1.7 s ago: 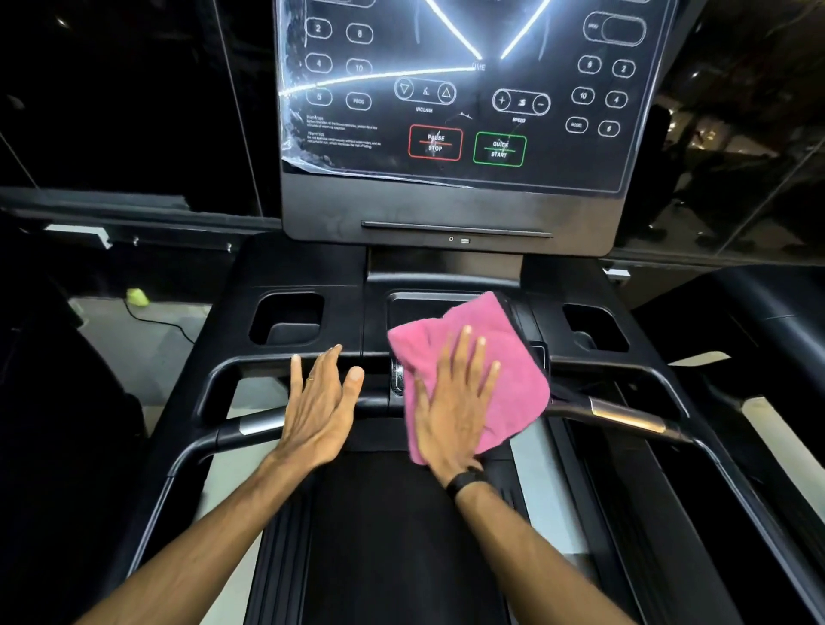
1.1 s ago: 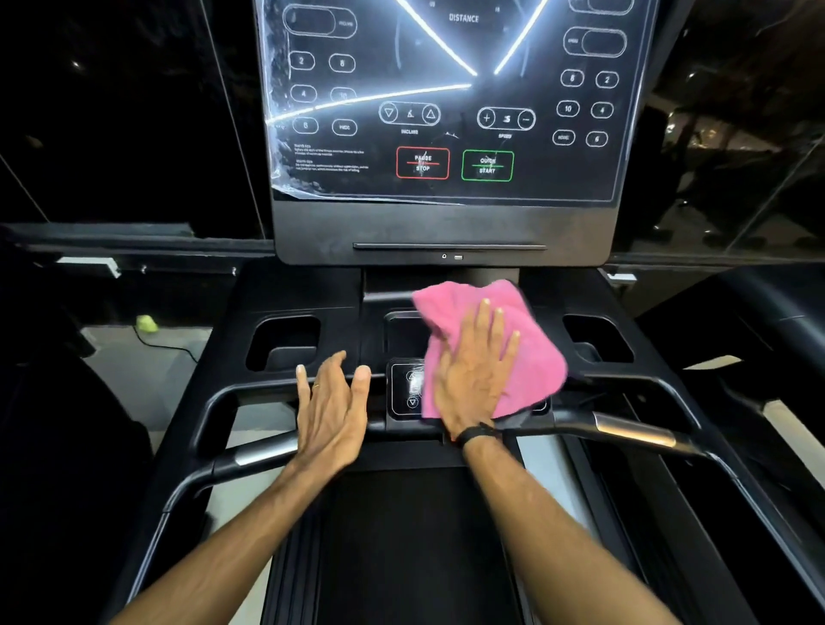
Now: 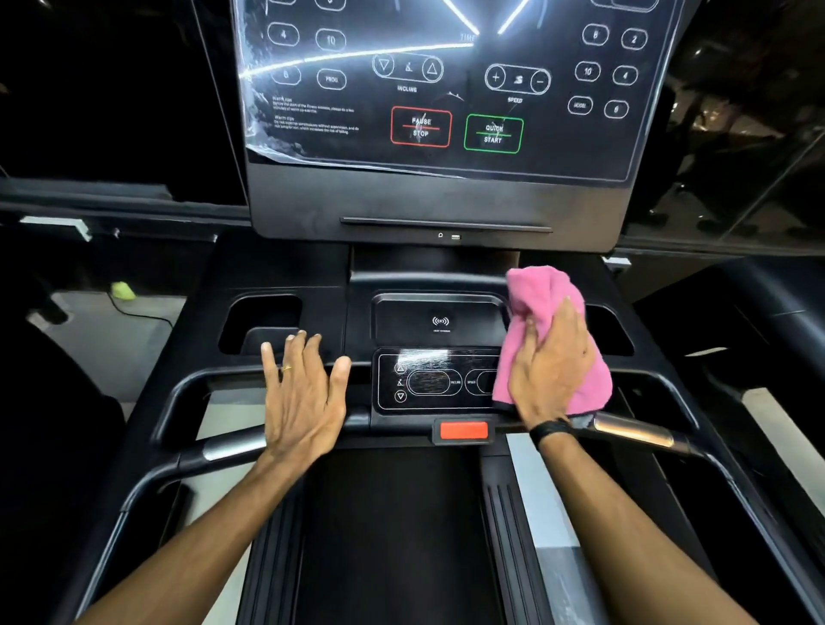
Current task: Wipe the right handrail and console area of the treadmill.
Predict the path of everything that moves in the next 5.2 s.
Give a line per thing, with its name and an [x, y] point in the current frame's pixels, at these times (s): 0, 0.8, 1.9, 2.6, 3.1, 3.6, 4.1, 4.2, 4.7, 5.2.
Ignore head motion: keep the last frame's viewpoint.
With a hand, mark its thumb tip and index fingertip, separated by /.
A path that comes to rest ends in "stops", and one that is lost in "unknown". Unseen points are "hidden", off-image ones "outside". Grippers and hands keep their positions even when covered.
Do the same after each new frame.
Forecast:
pink cleaning cloth: [552, 343] [446, 314] [540, 342] [452, 348] [410, 314] [425, 346] [498, 353] [522, 322] [510, 344] [461, 347]
left hand: [341, 358]/[313, 344] [324, 367]/[308, 333] [334, 371]/[318, 341] [334, 371]/[316, 338] [328, 370]/[309, 338] [331, 372]/[315, 342] [346, 366]/[323, 353] [345, 363]/[322, 353] [340, 362]/[320, 346] [296, 373]/[290, 342]
right hand: [530, 325]/[553, 306] [409, 298]/[435, 268] [515, 319]/[536, 296] [420, 335]/[427, 299] [386, 304]/[393, 267] [393, 337]/[402, 299] [481, 327]/[488, 299] [501, 302]/[514, 277] [475, 329]/[494, 304] [434, 343]/[435, 302]

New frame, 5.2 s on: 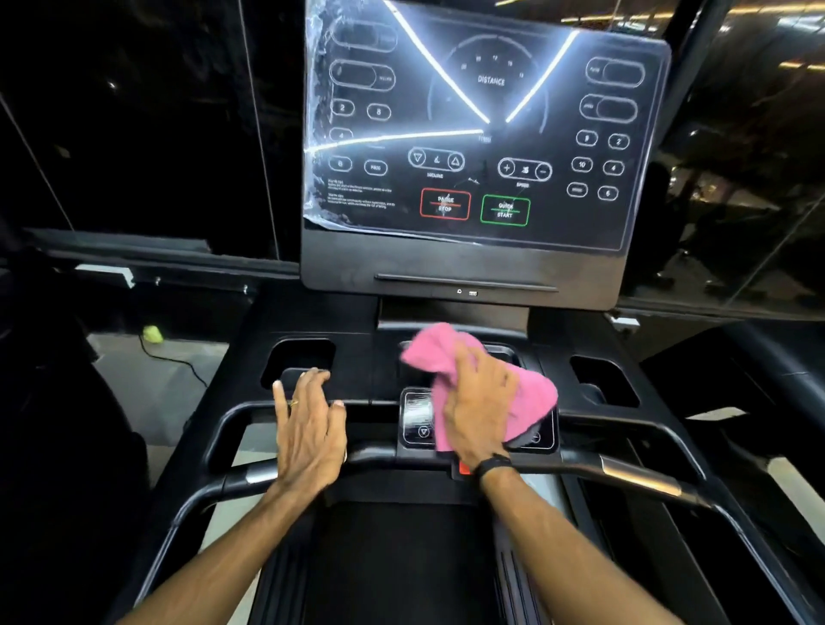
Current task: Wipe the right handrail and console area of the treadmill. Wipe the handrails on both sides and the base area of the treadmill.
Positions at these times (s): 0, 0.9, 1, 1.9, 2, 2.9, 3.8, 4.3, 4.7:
pink cleaning cloth: [478, 388] [636, 422] [671, 443] outside outside hidden hidden outside outside
left hand: [334, 404]/[328, 378] [476, 402]/[466, 364] [520, 411]/[501, 370] outside outside unknown
right hand: [454, 384]/[456, 347] [624, 396]/[633, 376] [652, 413]/[658, 393] outside outside unknown

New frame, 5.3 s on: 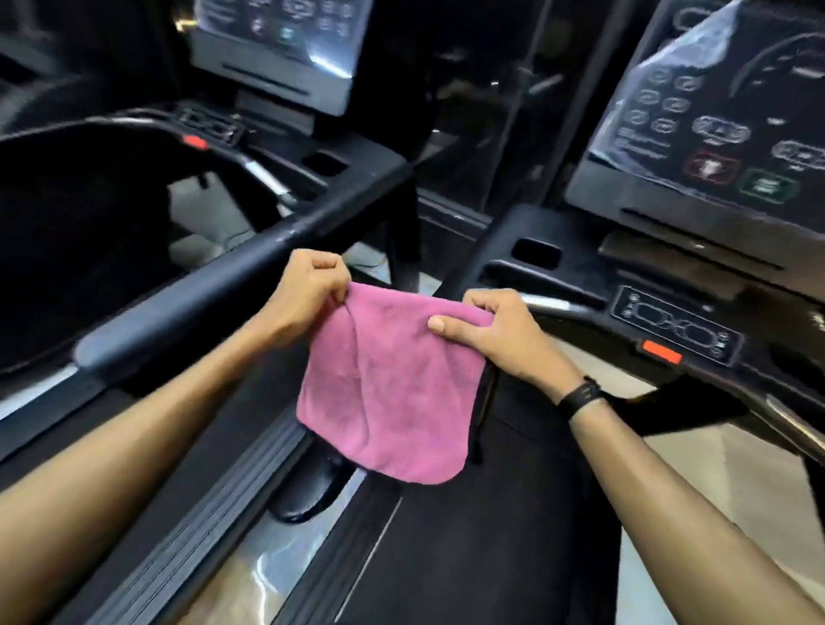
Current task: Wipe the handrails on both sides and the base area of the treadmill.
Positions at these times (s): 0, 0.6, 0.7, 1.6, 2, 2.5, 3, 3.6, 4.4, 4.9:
pink cleaning cloth: [393, 381] [320, 459] [328, 458] [302, 477] [299, 475] [309, 453] [327, 443] [321, 420] [350, 384] [353, 386]
left hand: [331, 293]/[334, 298] [256, 432]/[251, 406] [238, 434]/[230, 409] [216, 466]/[212, 453] [200, 466]/[202, 455] [208, 458]/[212, 449] [221, 445]/[222, 435] [243, 398]/[247, 397] [250, 404]/[259, 411] [237, 405]/[248, 411]
right hand: [425, 319]/[477, 330] [244, 531]/[270, 475] [258, 506]/[278, 479] [259, 484]/[278, 457] [253, 476]/[272, 458] [265, 464]/[278, 453] [279, 441]/[291, 433] [276, 459]/[284, 437] [297, 429]/[315, 408] [306, 422]/[320, 404]

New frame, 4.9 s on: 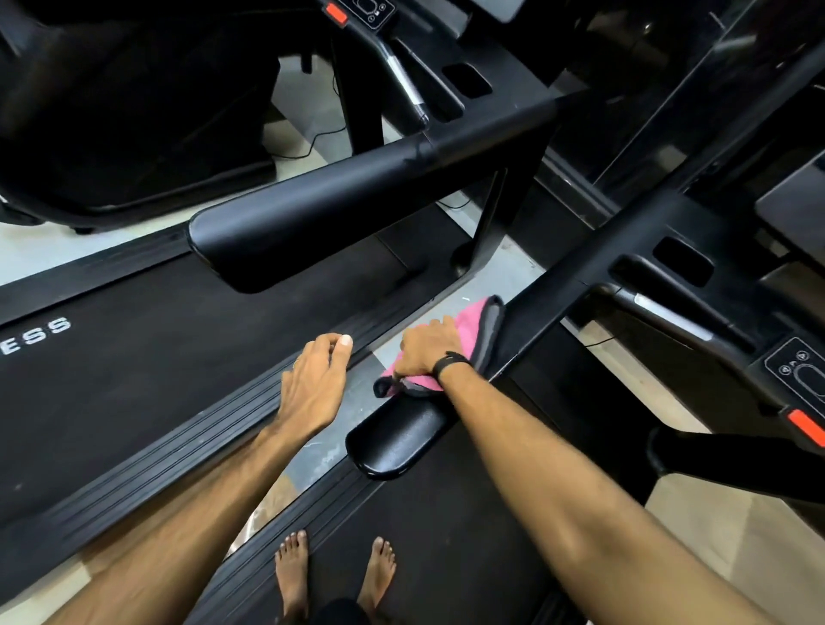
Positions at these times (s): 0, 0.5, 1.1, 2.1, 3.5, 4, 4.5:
pink cleaning cloth: [449, 348] [464, 344] [461, 344] [465, 367] [451, 339] [494, 310] [543, 280]
left hand: [343, 336]/[347, 343] [328, 328]/[336, 334] [318, 338]/[328, 348] [361, 336]/[366, 348] [350, 303]/[356, 324] [367, 294]/[376, 321] [417, 281]/[411, 313]
right hand: [394, 369]/[408, 353] [408, 360]/[427, 348] [402, 364]/[419, 351] [431, 366]/[435, 354] [397, 365]/[406, 358] [442, 328]/[458, 318] [493, 294]/[503, 286]

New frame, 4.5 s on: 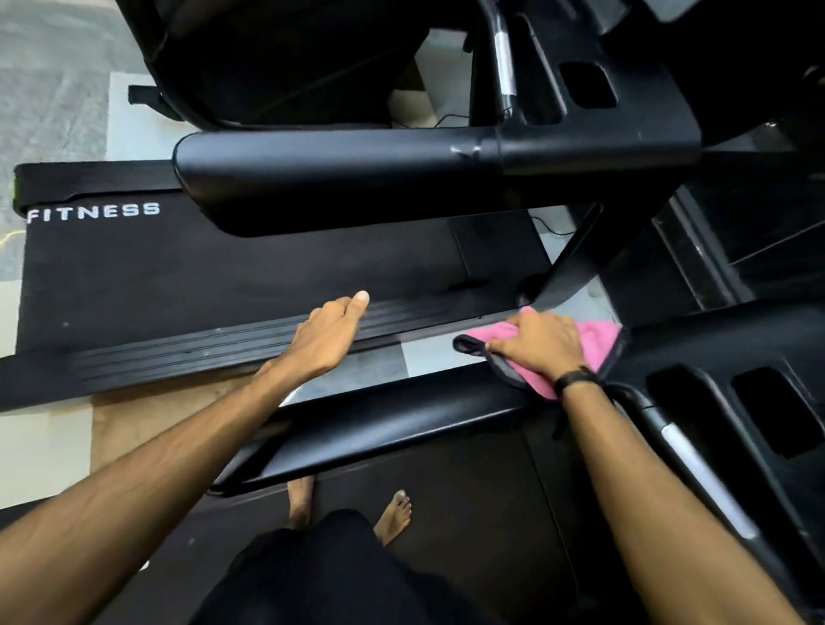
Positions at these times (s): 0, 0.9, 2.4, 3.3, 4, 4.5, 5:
pink cleaning cloth: [548, 350] [493, 375] [577, 339] [672, 338] [696, 316] [677, 320] [677, 331]
left hand: [370, 288]/[370, 323] [404, 293]/[401, 319] [475, 324]/[455, 343] [578, 286]/[540, 272] [581, 280]/[552, 278] [565, 271]/[535, 272] [535, 273]/[519, 296]
right hand: [477, 342]/[500, 337] [446, 378]/[445, 356] [512, 338]/[532, 336] [621, 322]/[637, 321] [631, 308]/[652, 312] [628, 306]/[640, 313] [631, 312]/[636, 313]

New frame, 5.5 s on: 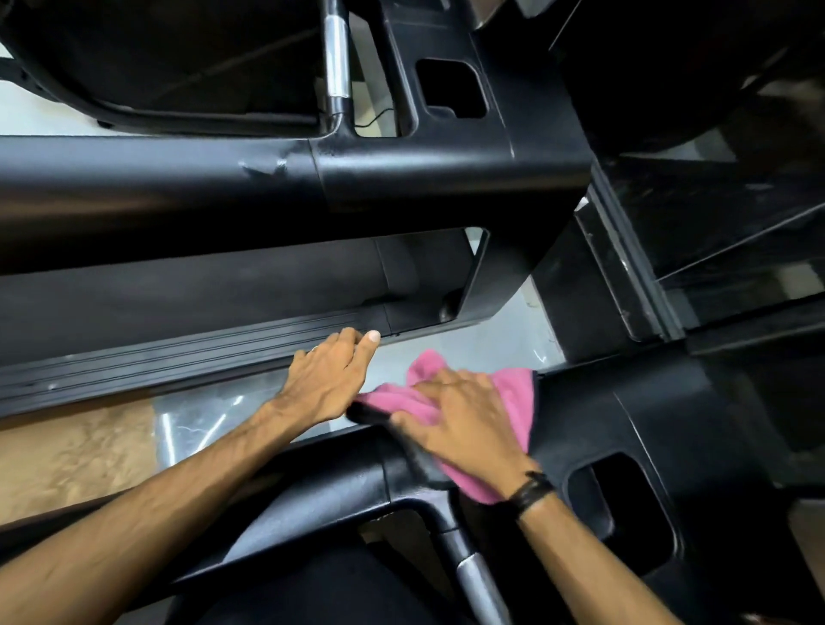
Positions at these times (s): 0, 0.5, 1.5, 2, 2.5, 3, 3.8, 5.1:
pink cleaning cloth: [454, 419] [525, 424] [600, 401] [626, 392] [550, 370] [605, 371] [650, 416] [716, 429]
left hand: [374, 332]/[362, 360] [444, 344]/[432, 362] [524, 345]/[510, 356] [556, 333]/[535, 342] [530, 319]/[515, 323] [561, 327]/[546, 335] [632, 328]/[630, 346] [609, 367]/[598, 370]
right hand: [396, 410]/[411, 396] [499, 414]/[509, 395] [568, 373]/[579, 359] [578, 368]/[587, 354] [499, 365]/[513, 362] [553, 347]/[566, 353] [585, 376]/[601, 361] [667, 408]/[700, 390]

